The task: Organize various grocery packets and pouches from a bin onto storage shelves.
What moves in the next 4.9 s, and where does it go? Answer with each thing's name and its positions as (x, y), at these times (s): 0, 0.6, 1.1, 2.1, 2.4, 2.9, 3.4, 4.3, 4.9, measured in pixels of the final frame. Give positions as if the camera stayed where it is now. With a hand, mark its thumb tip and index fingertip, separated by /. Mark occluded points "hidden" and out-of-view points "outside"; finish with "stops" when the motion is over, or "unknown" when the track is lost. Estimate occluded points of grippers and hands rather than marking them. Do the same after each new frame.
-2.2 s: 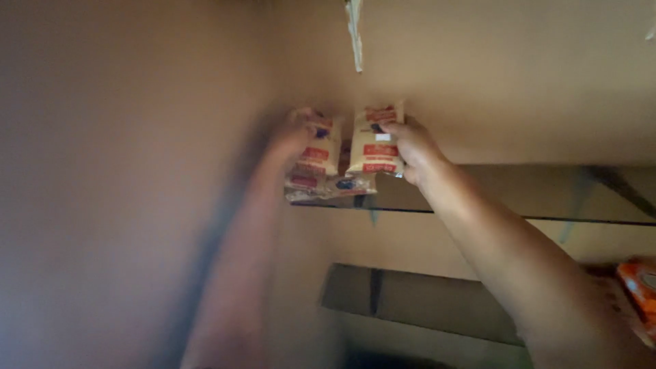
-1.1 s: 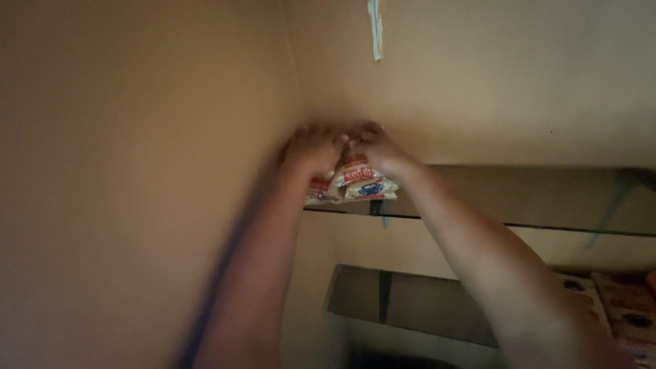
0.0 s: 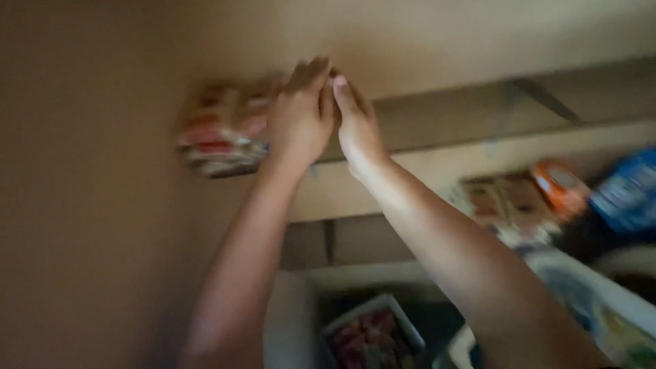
stack of tan sugar packets: (484, 203) (484, 203) (473, 214) (496, 235) (492, 255) (541, 290) (625, 267) (171, 56) (179, 71)
left hand: (328, 91)/(324, 67) (473, 238)/(468, 226) (450, 223)/(423, 226) (476, 241)/(474, 250) (470, 264)/(471, 266) (510, 302)/(497, 284) (536, 244)/(533, 228) (161, 35)/(187, 53) (173, 39)/(172, 36)
right hand: (343, 83)/(329, 81) (564, 249)/(550, 246) (526, 241)/(527, 241) (523, 258)/(501, 267) (501, 266)/(482, 277) (529, 308)/(509, 275) (581, 244)/(533, 201) (204, 33)/(183, 47) (191, 67)/(168, 86)

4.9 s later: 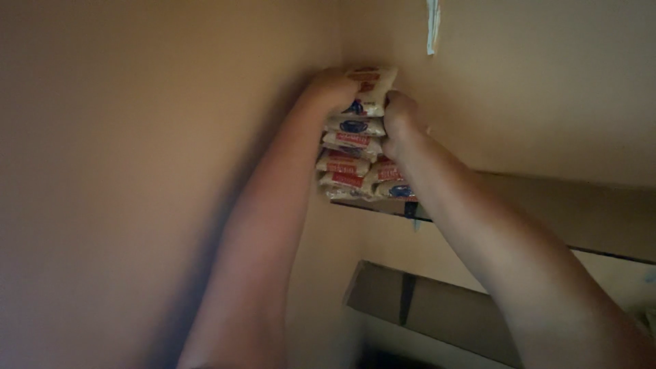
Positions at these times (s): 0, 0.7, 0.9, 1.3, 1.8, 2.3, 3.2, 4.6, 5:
stack of tan sugar packets: (358, 113) (355, 124) (352, 125) (389, 108) (401, 148) (385, 146) (382, 154) stops
left hand: (351, 85)/(348, 83) (354, 93)/(346, 90) (345, 97)/(342, 94) (378, 77)/(359, 71) (389, 118)/(385, 118) (368, 126)/(369, 118) (500, 169)/(514, 152) (614, 362)/(624, 368) (591, 362)/outside
right hand: (376, 114)/(348, 122) (366, 94)/(355, 103) (364, 98)/(353, 105) (407, 87)/(393, 89) (414, 128)/(408, 123) (409, 115)/(394, 122) (558, 170)/(524, 153) outside outside

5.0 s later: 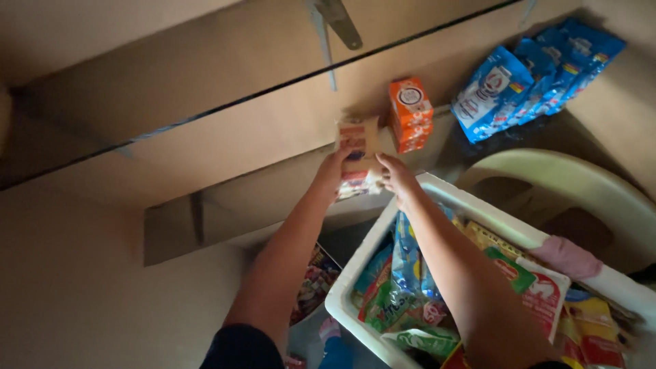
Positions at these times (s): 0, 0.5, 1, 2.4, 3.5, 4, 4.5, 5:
stack of tan sugar packets: (359, 156) (341, 174) (350, 223) outside hidden hidden hidden hidden
left hand: (347, 145)/(362, 150) (326, 167)/(340, 171) (329, 224)/(342, 221) outside/(460, 367) unknown
right hand: (379, 153)/(375, 158) (355, 164)/(346, 172) (370, 217)/(369, 208) outside unknown

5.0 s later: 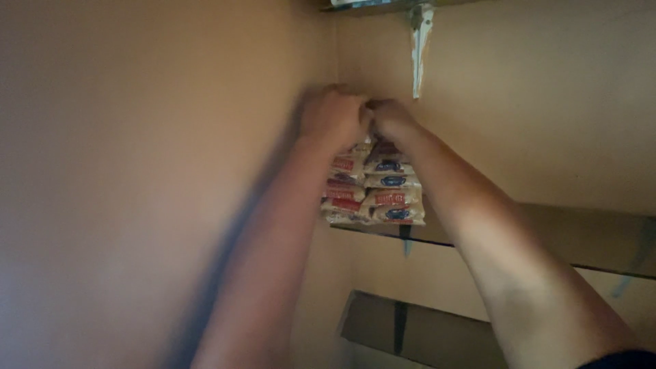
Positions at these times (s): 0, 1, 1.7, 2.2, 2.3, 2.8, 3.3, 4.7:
stack of tan sugar packets: (354, 138) (301, 140) stops
small bunch of tan sugar packets: hidden hidden outside outside outside outside outside (353, 129)
left hand: (369, 115)/(365, 102) (504, 168)/(498, 150) outside outside outside outside outside (329, 124)/(327, 121)
right hand: (365, 114)/(360, 114) (509, 160)/(486, 166) outside outside outside outside outside (372, 106)/(377, 114)

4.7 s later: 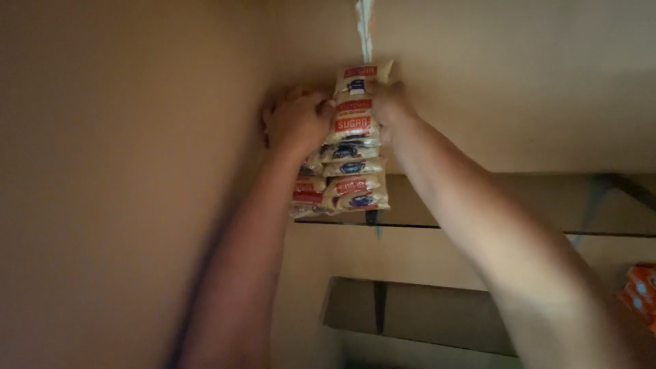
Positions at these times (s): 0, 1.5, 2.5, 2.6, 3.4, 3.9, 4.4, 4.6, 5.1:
left hand: (332, 103)/(327, 100) (380, 124)/(360, 90) (584, 211)/(589, 195) outside outside outside outside outside outside
right hand: (369, 77)/(373, 85) (384, 72)/(360, 87) (632, 217)/(571, 189) outside/(654, 256) outside outside outside outside outside

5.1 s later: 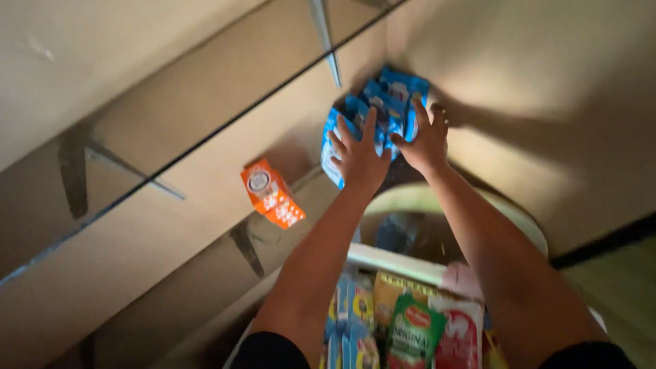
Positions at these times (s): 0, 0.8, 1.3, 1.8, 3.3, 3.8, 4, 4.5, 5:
bunch of blue milk pouches: (348, 141) (366, 178) outside outside hidden hidden hidden hidden hidden
bunch of blue milk pouches: (400, 105) (438, 131) (448, 310) (422, 317) (422, 317) hidden hidden hidden hidden
left hand: (391, 152)/(373, 111) (380, 161)/(389, 145) (366, 317)/(382, 300) (356, 335)/(349, 283) outside outside unknown
right hand: (391, 137)/(417, 97) (432, 140)/(450, 130) (443, 316)/(450, 300) (422, 333)/(464, 308) (206, 356)/(210, 317) outside outside outside outside

